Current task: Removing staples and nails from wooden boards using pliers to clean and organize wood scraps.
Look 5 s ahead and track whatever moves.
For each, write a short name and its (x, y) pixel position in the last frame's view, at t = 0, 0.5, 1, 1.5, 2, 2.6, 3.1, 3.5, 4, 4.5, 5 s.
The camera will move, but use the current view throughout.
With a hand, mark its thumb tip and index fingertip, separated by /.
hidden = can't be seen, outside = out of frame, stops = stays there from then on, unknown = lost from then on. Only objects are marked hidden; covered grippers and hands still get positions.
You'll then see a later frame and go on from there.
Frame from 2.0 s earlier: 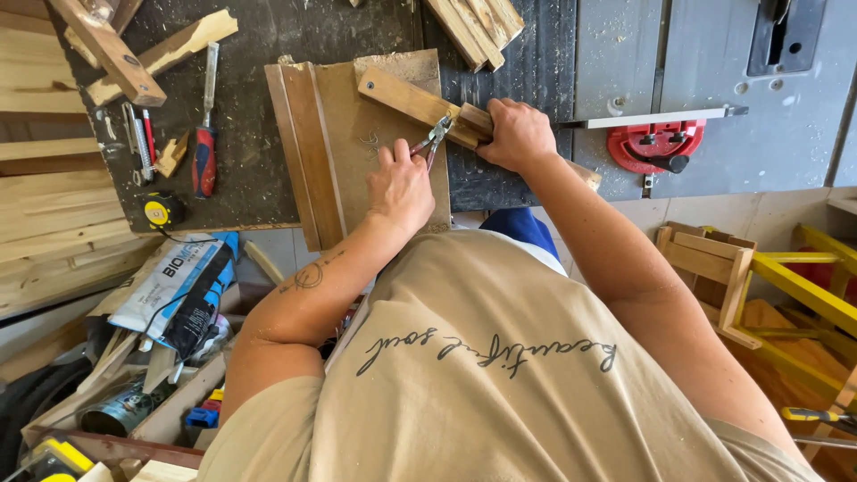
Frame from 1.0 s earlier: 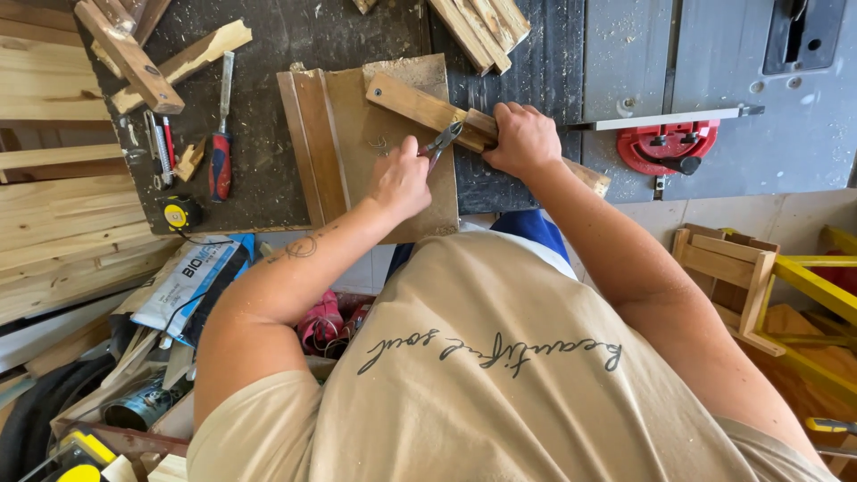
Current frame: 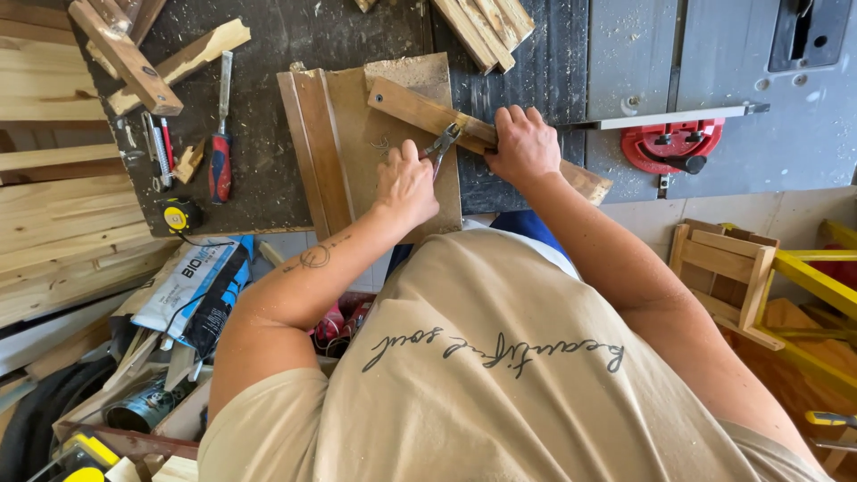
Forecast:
red-handled pliers: (441, 145) (443, 148) (439, 167) (443, 151) (403, 174) (381, 209) (432, 154) (431, 149) (443, 144) (441, 148) (436, 149)
left hand: (420, 194)/(420, 178) (423, 191)/(424, 185) (440, 205)/(441, 197) (430, 195)/(433, 193) (414, 217)/(427, 208) (389, 245)/(402, 235) (433, 200)/(427, 186) (421, 193)/(418, 178) (434, 191)/(435, 188) stops
right hand: (490, 155)/(504, 131) (491, 154)/(505, 132) (489, 155)/(505, 132) (490, 157)/(506, 134) (486, 160)/(499, 127) (406, 149)/(406, 155) (490, 163)/(499, 130) (487, 164)/(498, 132) (488, 163)/(498, 137) stops

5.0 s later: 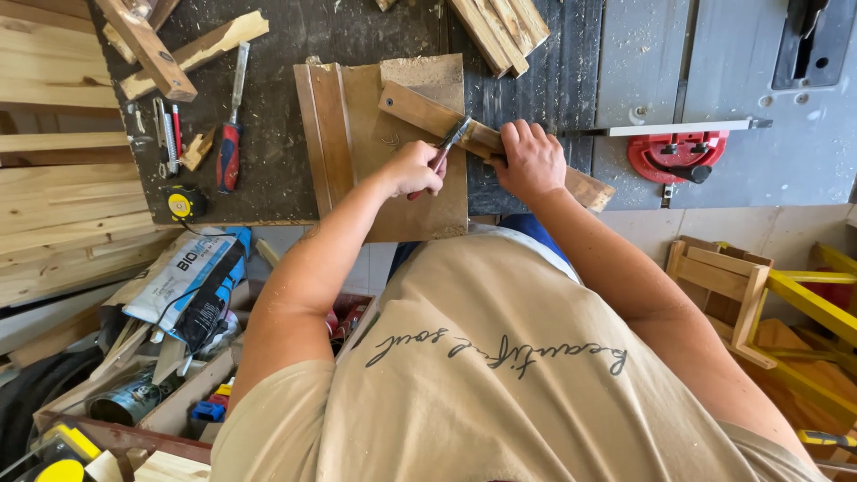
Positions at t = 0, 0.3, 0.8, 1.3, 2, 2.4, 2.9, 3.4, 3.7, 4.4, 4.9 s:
red-handled pliers: (446, 147) (443, 146) (447, 143) (416, 152) (398, 194) (445, 153) (456, 152) (462, 153) (459, 155) (448, 150) (442, 152)
left hand: (439, 193)/(439, 185) (436, 188)/(438, 181) (445, 189)/(446, 181) (417, 190)/(423, 186) (403, 239)/(407, 226) (439, 191)/(434, 180) (463, 189)/(452, 191) (474, 191)/(466, 211) (472, 193)/(461, 202) (448, 183)/(438, 185) (439, 184)/(431, 191)
right hand: (497, 164)/(508, 140) (497, 165)/(508, 141) (496, 163)/(508, 140) (491, 168)/(504, 134) (443, 164)/(444, 150) (491, 166)/(506, 131) (488, 165)/(506, 137) stops

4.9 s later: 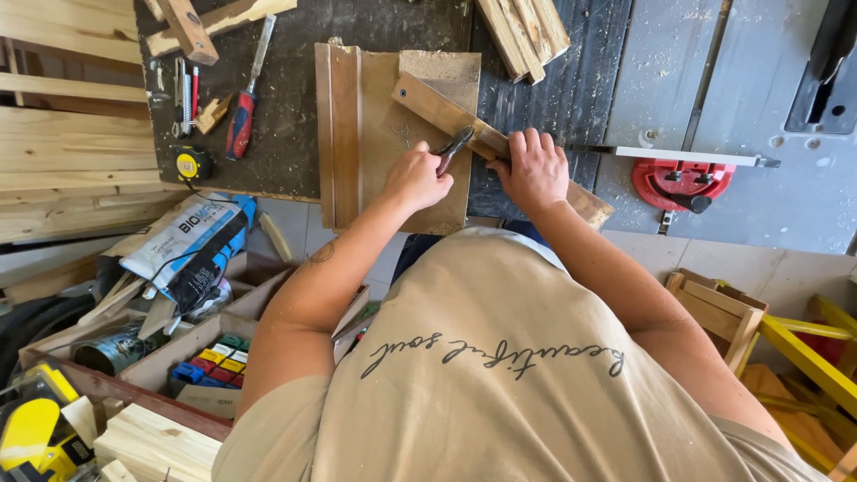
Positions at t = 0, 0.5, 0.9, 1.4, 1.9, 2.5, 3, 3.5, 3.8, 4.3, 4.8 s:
red-handled pliers: (451, 149) (456, 154) (440, 153) (462, 151) (452, 160) (454, 156) (461, 152) (451, 181) (413, 202) (408, 136) (428, 163)
bunch of bent metal staples: (403, 135) (403, 135) (403, 135) (403, 135) (403, 135) (403, 135) (403, 135) (403, 135) (403, 135) (403, 135) (432, 173)
left hand: (444, 180)/(435, 185) (445, 184)/(436, 183) (436, 189)/(429, 185) (462, 191)/(453, 186) (457, 194)/(446, 189) (455, 194)/(449, 190) (456, 194)/(447, 192) (449, 216)/(443, 210) (410, 232)/(407, 230) (404, 168)/(404, 157) (419, 193)/(421, 182)
right hand: (494, 169)/(516, 147) (496, 170)/(518, 149) (493, 171)/(516, 149) (493, 172)/(517, 150) (493, 173)/(516, 152) (495, 174)/(516, 153) (496, 175)/(516, 153) (479, 181)/(494, 138) (438, 186)/(433, 175) (439, 193)/(439, 184) (471, 209)/(468, 210)

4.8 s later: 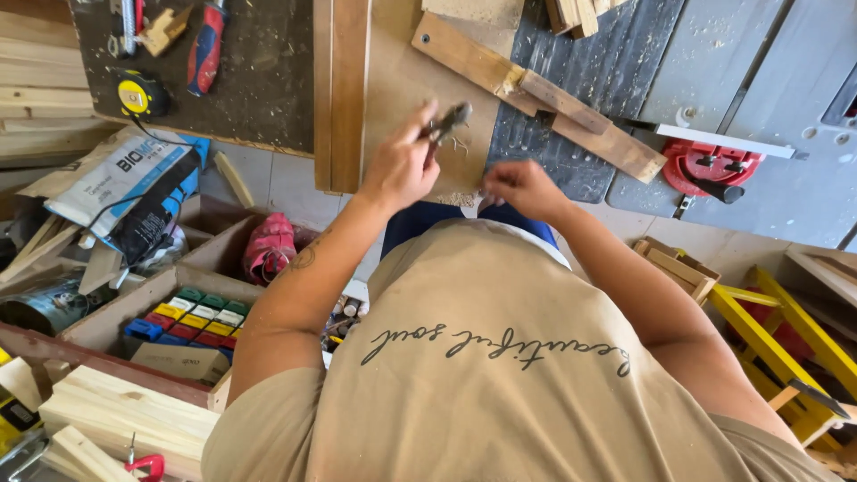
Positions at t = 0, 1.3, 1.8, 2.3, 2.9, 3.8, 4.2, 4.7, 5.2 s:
red-handled pliers: (443, 127) (501, 212) (505, 201) (491, 235) (469, 242) (479, 261) (666, 309) outside outside
bunch of bent metal staples: (455, 143) (517, 193) (511, 201) (505, 207) (496, 209) (545, 279) (708, 354) outside outside
left hand: (430, 162)/(434, 148) (477, 220)/(487, 204) (479, 213)/(499, 188) (469, 243)/(479, 224) (455, 254)/(456, 245) (469, 278)/(473, 279) (646, 326)/(642, 325) (831, 315)/(830, 314) outside
right hand: (487, 185)/(485, 186) (485, 183)/(482, 178) (485, 179)/(479, 175) (489, 186)/(479, 185) (484, 182)/(467, 181) (539, 244)/(533, 244) (679, 316)/(674, 316) outside outside

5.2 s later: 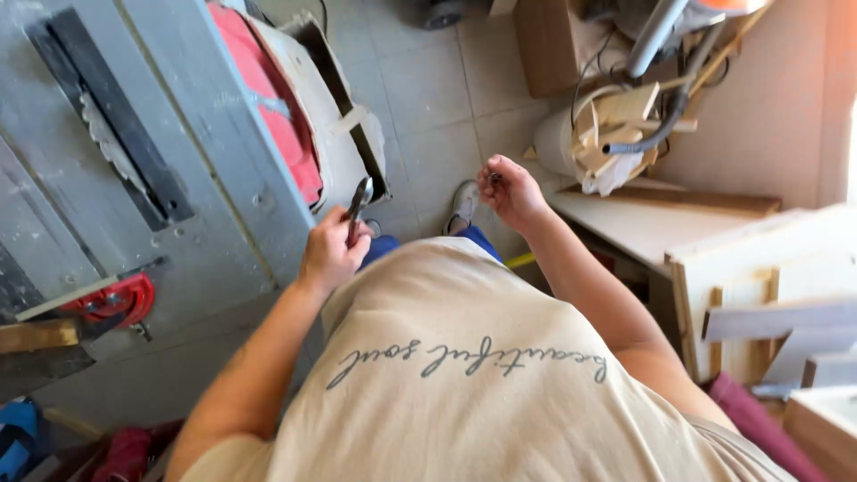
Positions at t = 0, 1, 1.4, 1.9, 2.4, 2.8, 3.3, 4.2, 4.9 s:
red-handled pliers: (358, 208) outside (210, 72) (158, 30) (198, 312) outside outside outside outside
bunch of bent metal staples: (494, 179) outside hidden hidden hidden hidden hidden hidden hidden
left hand: (366, 233)/(368, 233) (260, 126)/(270, 126) (259, 61)/(270, 61) (262, 46)/(266, 42) (356, 233)/(361, 227) (382, 329)/(383, 322) (332, 349)/(334, 342) outside outside
right hand: (491, 155)/(488, 165) outside outside outside outside (278, 166)/(289, 173) (271, 197)/(281, 200) (180, 473)/(188, 469) outside

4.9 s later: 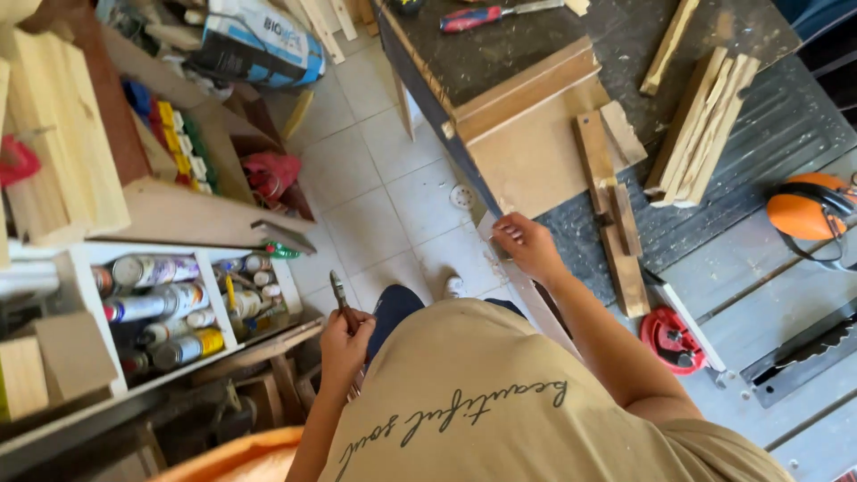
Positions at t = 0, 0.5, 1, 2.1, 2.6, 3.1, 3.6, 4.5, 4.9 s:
red-handled pliers: (343, 301) outside outside outside outside outside outside outside hidden
notched wooden board with attached strip: (612, 214) (609, 206) (603, 213) (653, 99) (585, 93) (554, 124) (552, 128) (554, 120) (554, 127)
left hand: (375, 321)/(368, 331) (370, 144)/(355, 146) (431, 94)/(420, 91) (493, 49)/(497, 51) (483, 20)/(490, 23) (497, 14)/(497, 25) (501, 7)/(508, 28) outside/(494, 16) (493, 11)/(499, 17)
right hand: (496, 235)/(498, 228) (599, 223)/(631, 220) (605, 227)/(622, 225) (654, 99)/(662, 84) (578, 125)/(601, 109) (557, 150)/(569, 144) (560, 153)/(558, 152) (565, 138)/(559, 137) (564, 147)/(561, 146)

